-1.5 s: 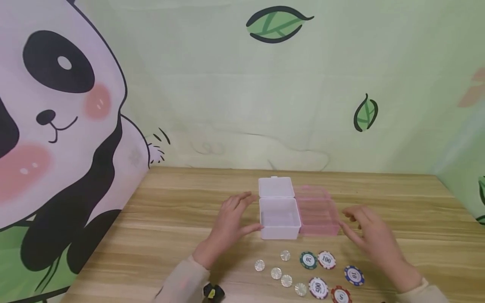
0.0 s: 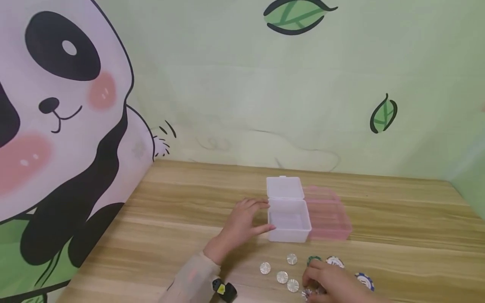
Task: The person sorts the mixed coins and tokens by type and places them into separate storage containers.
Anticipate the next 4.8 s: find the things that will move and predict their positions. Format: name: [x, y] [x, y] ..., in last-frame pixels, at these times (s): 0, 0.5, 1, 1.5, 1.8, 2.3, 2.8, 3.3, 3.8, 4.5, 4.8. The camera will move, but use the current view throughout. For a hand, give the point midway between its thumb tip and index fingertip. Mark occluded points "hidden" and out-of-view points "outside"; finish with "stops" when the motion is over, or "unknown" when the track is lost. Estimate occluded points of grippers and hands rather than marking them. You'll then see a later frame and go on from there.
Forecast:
silver coin: [306, 295] [305, 294] [305, 292] [305, 277] [303, 257] [297, 230] [284, 220] [276, 224] hidden hidden hidden
right hand: [296, 282] [297, 284] [299, 282] [297, 266] [296, 248] [292, 223] [280, 214] [273, 218] [272, 219] [273, 217] [274, 214]

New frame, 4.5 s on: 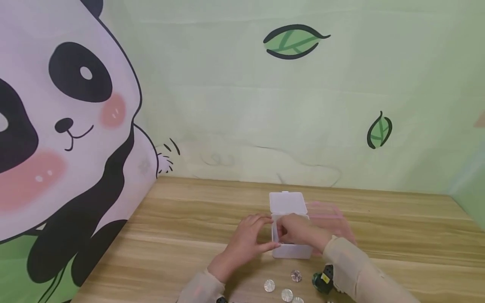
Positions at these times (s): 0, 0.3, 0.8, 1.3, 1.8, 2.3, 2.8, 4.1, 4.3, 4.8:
silver coin: [298, 300] [298, 300] hidden hidden hidden hidden hidden hidden hidden [294, 285]
right hand: [276, 231] [277, 228] [282, 223] [290, 231] [292, 252] [291, 275] [289, 288] [288, 282] unknown

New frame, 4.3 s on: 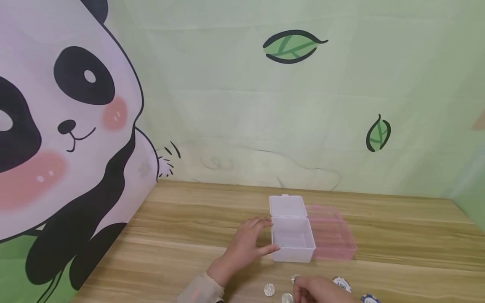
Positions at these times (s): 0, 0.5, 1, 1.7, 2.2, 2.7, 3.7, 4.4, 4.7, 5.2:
silver coin: hidden [294, 288] [292, 260] [284, 236] [281, 240] [282, 243] stops

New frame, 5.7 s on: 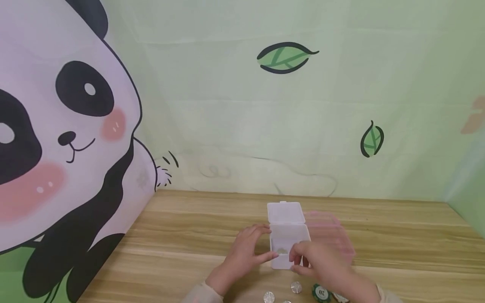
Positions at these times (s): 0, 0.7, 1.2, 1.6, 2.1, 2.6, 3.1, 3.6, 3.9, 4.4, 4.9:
silver coin: [286, 302] [287, 301] [288, 301] [287, 301] [288, 301] [287, 301] [287, 299] [287, 298] [287, 297] [288, 281] [288, 260]
right hand: [285, 256] [283, 278] [282, 287] [280, 292] [282, 292] [282, 292] [281, 294] [280, 294] [282, 284] [283, 268] [285, 249]

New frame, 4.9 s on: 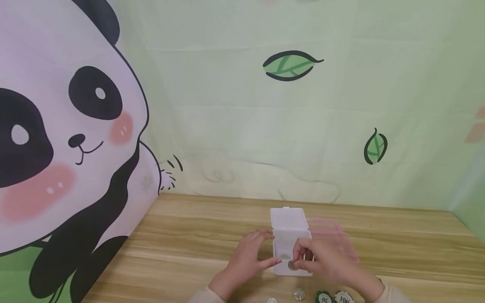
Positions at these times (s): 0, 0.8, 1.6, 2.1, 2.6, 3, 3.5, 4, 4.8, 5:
silver coin: [292, 265] [287, 248] [288, 255] stops
right hand: [288, 255] [283, 238] [282, 246] [283, 246] [283, 244] [283, 242] [284, 239] [286, 238] [290, 257] [291, 263]

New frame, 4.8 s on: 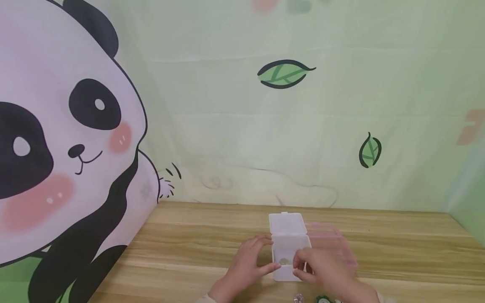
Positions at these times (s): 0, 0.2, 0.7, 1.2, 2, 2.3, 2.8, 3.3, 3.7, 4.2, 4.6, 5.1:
silver coin: [298, 299] [298, 299] [298, 299] [298, 300] [298, 299] [298, 299] [299, 299] [298, 299] [296, 299] [295, 289] [294, 276] [292, 259]
right hand: [288, 262] [290, 268] [292, 281] [291, 288] [291, 289] [292, 289] [291, 288] [290, 288] [289, 287] [288, 277] [289, 265] [288, 249]

